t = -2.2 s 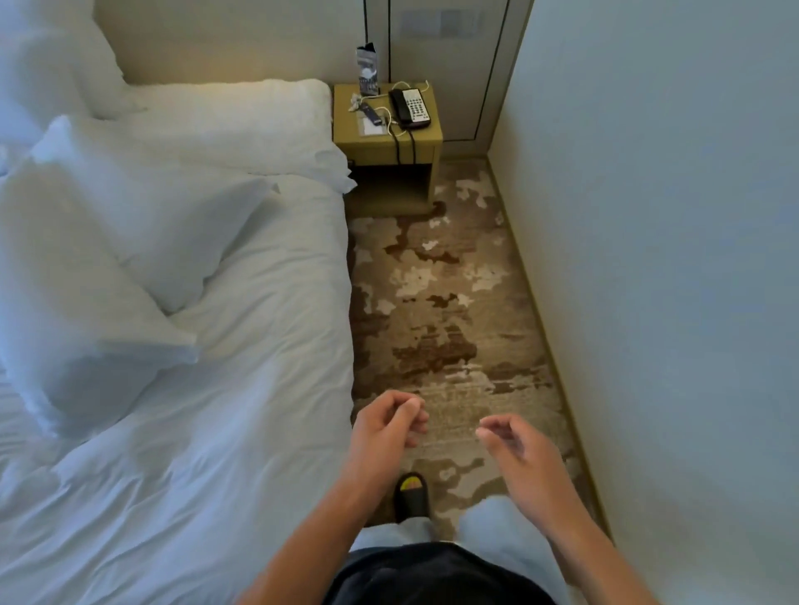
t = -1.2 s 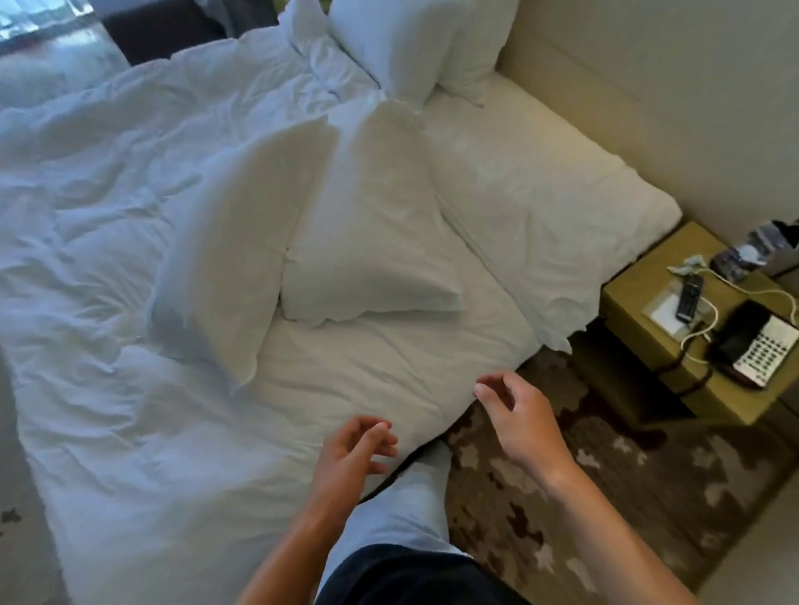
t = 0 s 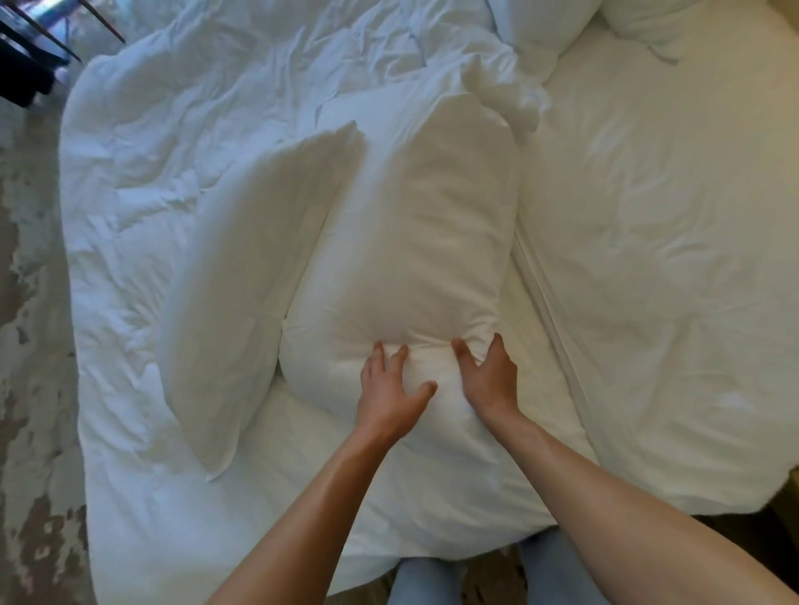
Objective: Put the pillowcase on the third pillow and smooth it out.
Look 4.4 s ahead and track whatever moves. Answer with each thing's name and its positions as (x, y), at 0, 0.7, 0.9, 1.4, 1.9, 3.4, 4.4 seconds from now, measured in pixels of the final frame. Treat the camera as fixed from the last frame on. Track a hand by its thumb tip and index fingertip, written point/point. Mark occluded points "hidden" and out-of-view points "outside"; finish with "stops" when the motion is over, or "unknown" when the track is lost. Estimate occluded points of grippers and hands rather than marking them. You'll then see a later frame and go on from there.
large white pillow: (406, 256) (535, 333) (600, 382) (592, 428) (571, 388) (545, 357) (518, 411)
left hand: (431, 382)/(401, 344) (571, 460)/(539, 384) (621, 445)/(596, 355) (599, 487)/(645, 393) (531, 339)/(553, 279) (428, 164)/(458, 130) (460, 290)/(512, 250)
right hand: (455, 338)/(474, 346) (653, 362)/(707, 379) (770, 479)/outside (764, 604)/outside (659, 395)/(703, 427) (565, 315)/(604, 340) (532, 340)/(545, 375)

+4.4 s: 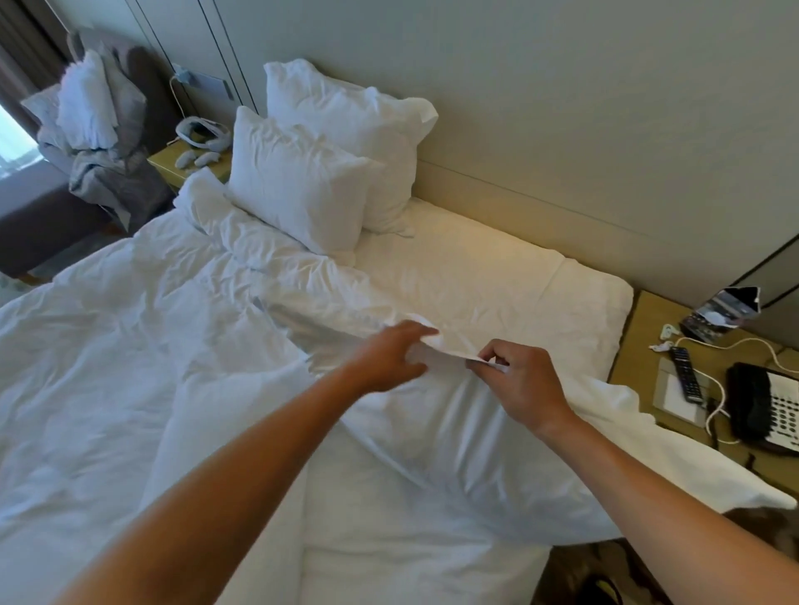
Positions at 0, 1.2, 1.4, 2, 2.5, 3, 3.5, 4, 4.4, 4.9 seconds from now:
large white pillow: (481, 430) (481, 424) (473, 427) (476, 408) (525, 322) (577, 265) (571, 253) (532, 262) (528, 258) (505, 252)
left hand: (422, 369)/(430, 340) (437, 344)/(431, 342) (425, 340)/(420, 352) (435, 291)/(438, 311) (539, 163)/(534, 181) (640, 105)/(634, 124) (582, 80)/(579, 96) (514, 134)/(513, 149) (501, 119)/(504, 134) (486, 99)/(486, 113)
right hand: (469, 364)/(483, 373) (599, 376)/(593, 390) (595, 384)/(583, 391) (612, 347)/(612, 367) (767, 189)/(769, 211) outside (738, 107)/(742, 122) (626, 149)/(628, 158) (615, 140)/(617, 148) (596, 126)/(597, 137)

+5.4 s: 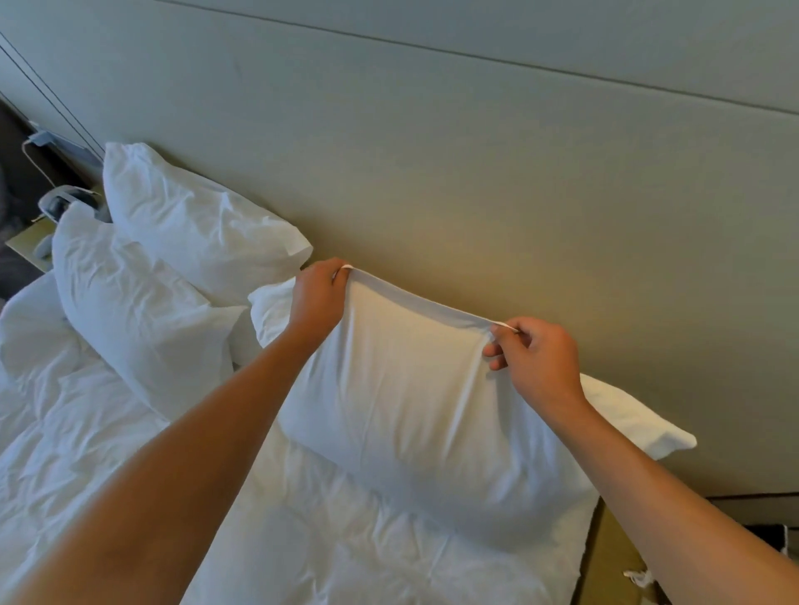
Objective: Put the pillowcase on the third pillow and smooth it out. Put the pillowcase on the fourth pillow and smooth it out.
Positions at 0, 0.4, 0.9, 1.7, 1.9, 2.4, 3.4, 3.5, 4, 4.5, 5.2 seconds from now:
large white pillow: (431, 405) (443, 387) (441, 372) (404, 342) stops
left hand: (339, 263)/(346, 274) (423, 325)/(410, 302) (470, 402)/(444, 362) outside outside unknown
right hand: (500, 326)/(494, 348) (506, 352)/(523, 321) (527, 401)/(534, 358) outside outside outside outside outside outside outside outside

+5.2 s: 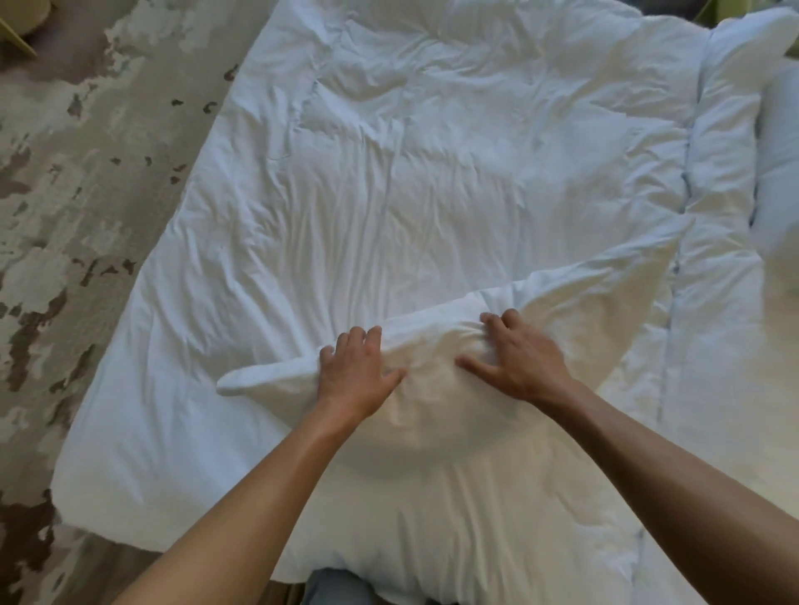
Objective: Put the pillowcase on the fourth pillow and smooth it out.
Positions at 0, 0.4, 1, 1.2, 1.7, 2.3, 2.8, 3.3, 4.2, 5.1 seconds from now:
smaller white pillow: (462, 368) (481, 404) (504, 458) (497, 490) (486, 584) (479, 598) outside outside outside outside
left hand: (406, 366)/(375, 329) (402, 446)/(396, 455) (407, 552)/(398, 571) (381, 561)/(377, 571) (382, 576)/(384, 575) outside outside outside outside outside
right hand: (457, 357)/(486, 322) (571, 384)/(579, 381) (608, 496)/(636, 522) (618, 568)/outside outside outside outside unknown

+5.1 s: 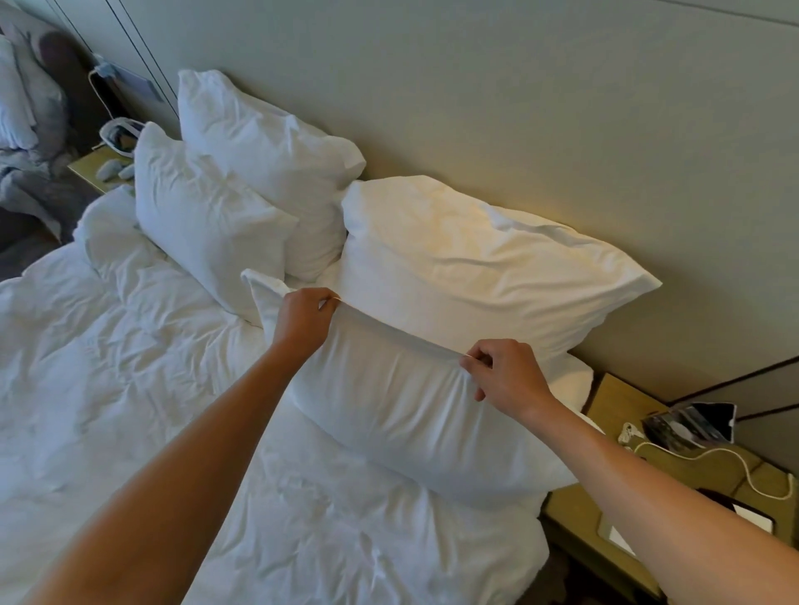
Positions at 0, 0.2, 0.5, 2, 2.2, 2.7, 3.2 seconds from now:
smaller white pillow: (412, 405) (392, 386) (387, 367) (406, 344) (397, 348) (400, 350) (421, 348)
left hand: (331, 297)/(336, 301) (314, 287)/(320, 291) (323, 286)/(326, 292) (408, 329)/(382, 295) (422, 353)/(394, 322) (449, 381)/(415, 348) (472, 368)/(436, 338)
right hand: (466, 360)/(470, 378) (441, 349)/(444, 366) (439, 342)/(441, 356) (451, 310)/(451, 321) (455, 339)/(463, 332) (481, 366)/(504, 374) (513, 350)/(528, 358)

